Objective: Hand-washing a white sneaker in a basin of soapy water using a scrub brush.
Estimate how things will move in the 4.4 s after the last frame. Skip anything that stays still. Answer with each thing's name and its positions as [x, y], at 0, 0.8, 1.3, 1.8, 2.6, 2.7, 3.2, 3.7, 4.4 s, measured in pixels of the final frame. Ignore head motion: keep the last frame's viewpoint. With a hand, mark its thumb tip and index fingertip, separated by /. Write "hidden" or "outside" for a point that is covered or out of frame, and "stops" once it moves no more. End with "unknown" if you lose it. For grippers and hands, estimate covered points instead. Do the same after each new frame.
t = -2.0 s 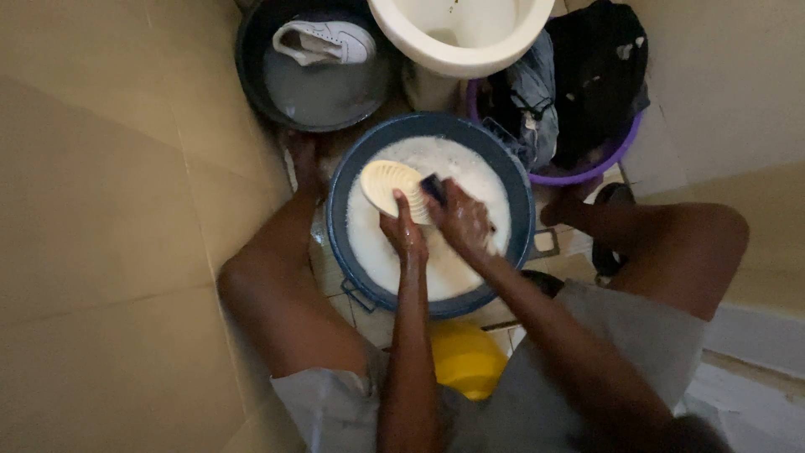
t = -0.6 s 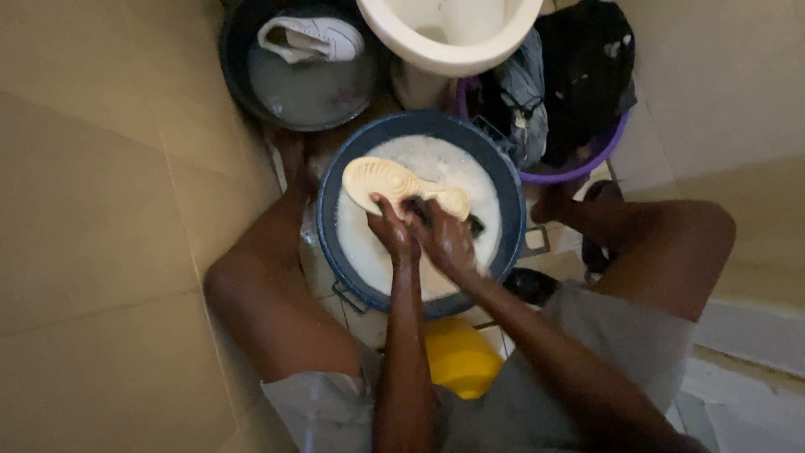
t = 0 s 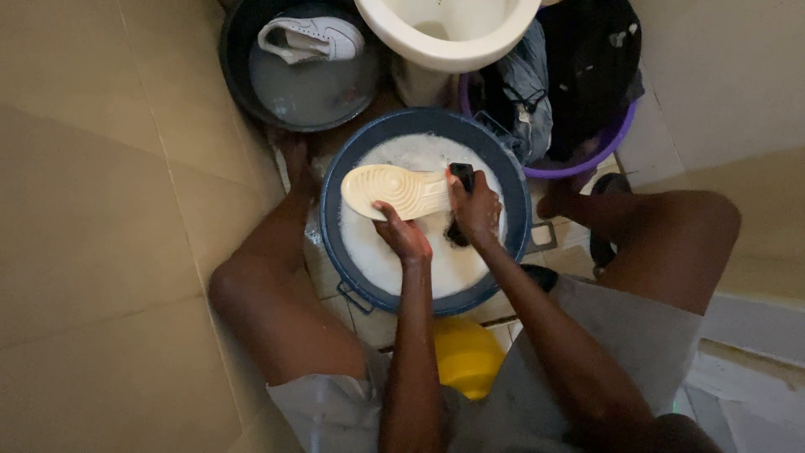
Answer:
white sneaker: [409, 193] [409, 179] [406, 188] [395, 191] [419, 195] [413, 198] [421, 199] [410, 199] [413, 209]
black scrub brush with red bristles: [462, 181] [412, 199] [421, 171] [412, 184] [430, 152] [418, 164] [447, 153] [428, 160] [402, 170]
left hand: [372, 191]/[370, 187] [377, 194]/[378, 189] [389, 179]/[382, 174] [393, 192]/[390, 191] [405, 191]/[393, 189] [404, 188]/[399, 187] [389, 186]/[398, 184] [372, 173]/[381, 175] [377, 185]/[379, 184]
right hand: [446, 180]/[458, 184] [410, 199]/[428, 195] [407, 188]/[425, 180] [402, 182]/[423, 180] [412, 159]/[433, 159] [403, 170]/[424, 169] [433, 146]/[449, 147] [452, 191]/[456, 201] [393, 173]/[404, 170]

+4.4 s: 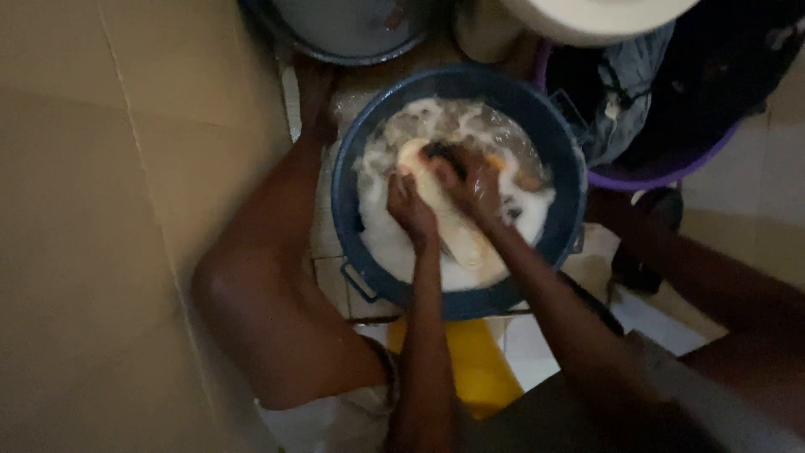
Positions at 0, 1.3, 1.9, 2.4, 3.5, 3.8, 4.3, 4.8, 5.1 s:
white sneaker: [445, 208] [445, 205] [444, 193] [466, 208] [476, 217] [479, 221] [459, 214] [443, 206] [444, 206]
black scrub brush with red bristles: [444, 160] [448, 156] [466, 186] [494, 164] [502, 143] [503, 156] [486, 126] [469, 175] [459, 205]
left hand: [409, 171]/[409, 165] [403, 160]/[397, 153] [399, 163]/[397, 149] [431, 161]/[431, 145] [451, 157]/[454, 142] [448, 157]/[451, 142] [426, 158]/[431, 148] [401, 161]/[411, 163] [400, 162]/[412, 167]
right hand: [433, 162]/[446, 159] [433, 163]/[448, 157] [454, 189]/[467, 181] [479, 174]/[488, 170] [496, 164]/[505, 159] [496, 170]/[509, 164] [483, 129]/[490, 132] [501, 163]/[504, 169] [469, 208]/[471, 199]

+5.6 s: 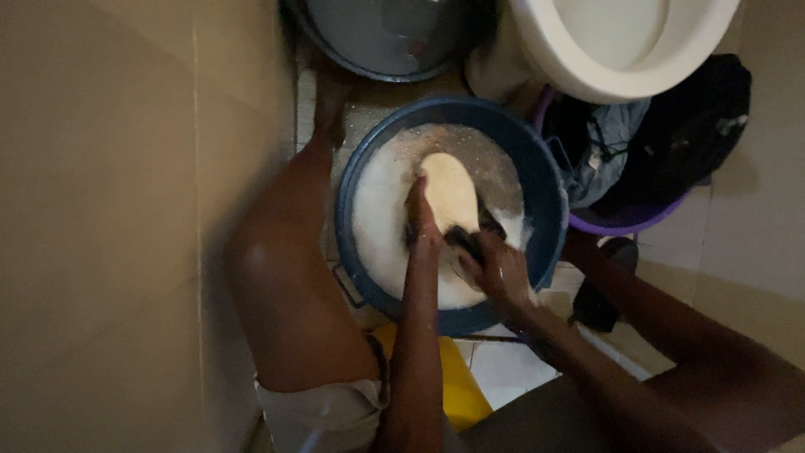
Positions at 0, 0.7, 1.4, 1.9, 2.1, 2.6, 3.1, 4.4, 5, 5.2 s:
white sneaker: [454, 215] [435, 188] [436, 190] [452, 190] [454, 185] [459, 181] [465, 167] [447, 207] [452, 219] [445, 224]
black scrub brush with red bristles: [464, 244] [486, 184] [473, 177] [476, 202] [463, 221] [497, 195] [492, 215] [474, 202] [481, 172] [486, 184]
left hand: [427, 166]/[431, 174] [397, 163]/[394, 165] [409, 183]/[403, 186] [425, 188]/[420, 192] [428, 184]/[423, 189] [420, 186]/[422, 187] [413, 170]/[420, 172] [425, 172]/[429, 187] [417, 174]/[420, 191] [394, 179]/[415, 186]
right hand: [455, 248]/[471, 241] [479, 182]/[485, 189] [458, 194]/[470, 171] [465, 208]/[474, 190] [461, 224]/[470, 207] [481, 212]/[490, 201] [482, 219]/[493, 217] [464, 212]/[480, 195] [470, 177]/[475, 177] [482, 176]/[484, 187]

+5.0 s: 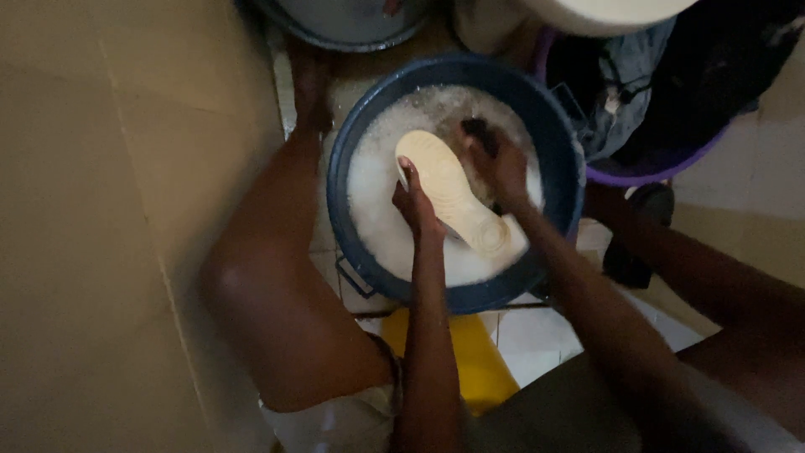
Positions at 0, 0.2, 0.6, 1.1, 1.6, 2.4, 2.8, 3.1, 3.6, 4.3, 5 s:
white sneaker: [450, 195] [444, 201] [442, 189] [449, 200] [449, 206] [476, 225] [466, 226] [473, 204] [462, 204] [494, 189] [456, 166]
black scrub brush with red bristles: [479, 136] [491, 145] [438, 169] [455, 163] [479, 147] [465, 149] [443, 183] [485, 122] [473, 171] [568, 179] [481, 137]
left hand: [403, 151]/[413, 167] [381, 160]/[407, 163] [391, 158]/[405, 160] [408, 147]/[433, 163] [405, 149]/[427, 168] [429, 162]/[433, 166] [423, 166]/[436, 169] [442, 151]/[450, 168] [451, 189]/[434, 196] [443, 173]/[483, 171] [473, 166]/[429, 140]
right hand: [467, 143]/[474, 142] [486, 136]/[490, 148] [438, 173]/[441, 175] [452, 164]/[452, 148] [478, 123]/[479, 130] [442, 162]/[443, 148] [428, 195]/[432, 177] [481, 95]/[476, 103] [469, 173]/[467, 159] [565, 167]/[560, 160] [470, 142]/[479, 139]

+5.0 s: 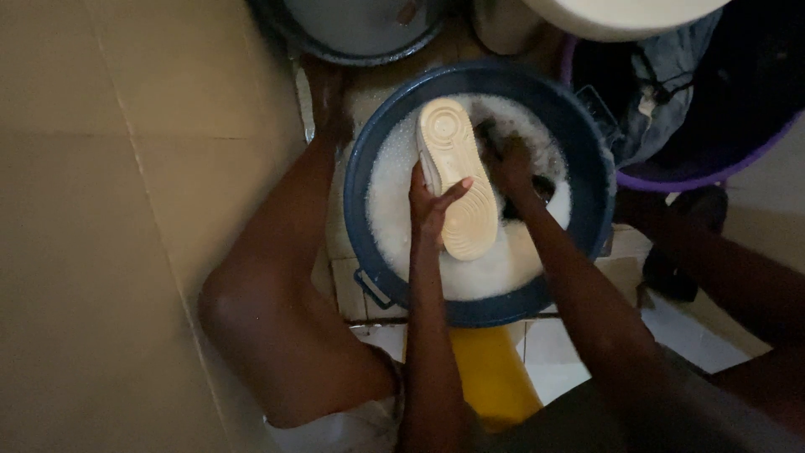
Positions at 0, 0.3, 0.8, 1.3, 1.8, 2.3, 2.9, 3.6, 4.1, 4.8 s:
white sneaker: [457, 177] [448, 176] [452, 196] [469, 247] [475, 271] [510, 264] [494, 253] [457, 238] [465, 232] [473, 234]
black scrub brush with red bristles: [492, 142] [483, 155] [462, 186] [488, 222] [489, 227] [550, 161] [545, 187] [522, 186] [525, 180] [534, 191]
left hand: [472, 178]/[431, 150] [458, 158]/[423, 147] [470, 185]/[425, 172] [485, 237]/[436, 207] [500, 270]/[471, 227] [525, 281]/[490, 216] [532, 266]/[465, 211] [488, 233]/[453, 221] [487, 239]/[452, 219] [494, 237]/[469, 216]
right hand: [480, 148]/[491, 144] [505, 149]/[516, 148] [461, 173]/[473, 157] [480, 226]/[493, 205] [489, 227]/[502, 201] [547, 163]/[545, 155] [535, 189]/[539, 178] [496, 204]/[514, 190] [513, 188]/[528, 179] [511, 196]/[525, 191]

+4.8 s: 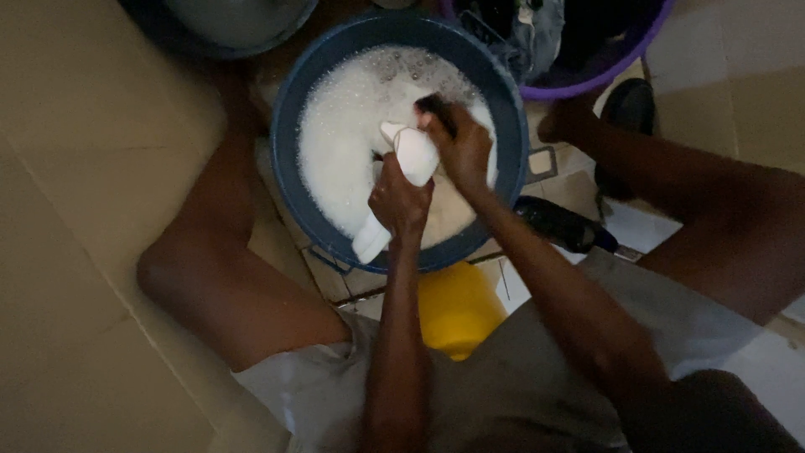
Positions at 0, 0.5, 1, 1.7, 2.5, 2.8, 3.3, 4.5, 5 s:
white sneaker: [402, 176] [394, 169] [380, 156] [407, 148] [412, 137] stops
black scrub brush with red bristles: [435, 116] [439, 95] [437, 110] [431, 140] [397, 175] [398, 174] [394, 175] [376, 182] [437, 148]
small bar of soap: [540, 162] [540, 162] [540, 162] [540, 162] [538, 168] [538, 169] [586, 146] [380, 156] [446, 141]
left hand: [424, 174]/[396, 161] [406, 145]/[370, 141] [363, 134]/[366, 147] [406, 125]/[398, 125] [379, 140]/[396, 153] [381, 140]/[396, 152] [370, 141]/[389, 155] [381, 130]/[396, 137] [441, 139]/[445, 140]
right hand: [412, 125]/[432, 120] [431, 97]/[440, 106] [419, 121]/[428, 124] [427, 148]/[428, 154] [521, 169]/[530, 173] [532, 143]/[539, 146] [584, 127]/[583, 129] [369, 170]/[362, 139] [440, 137]/[442, 126]

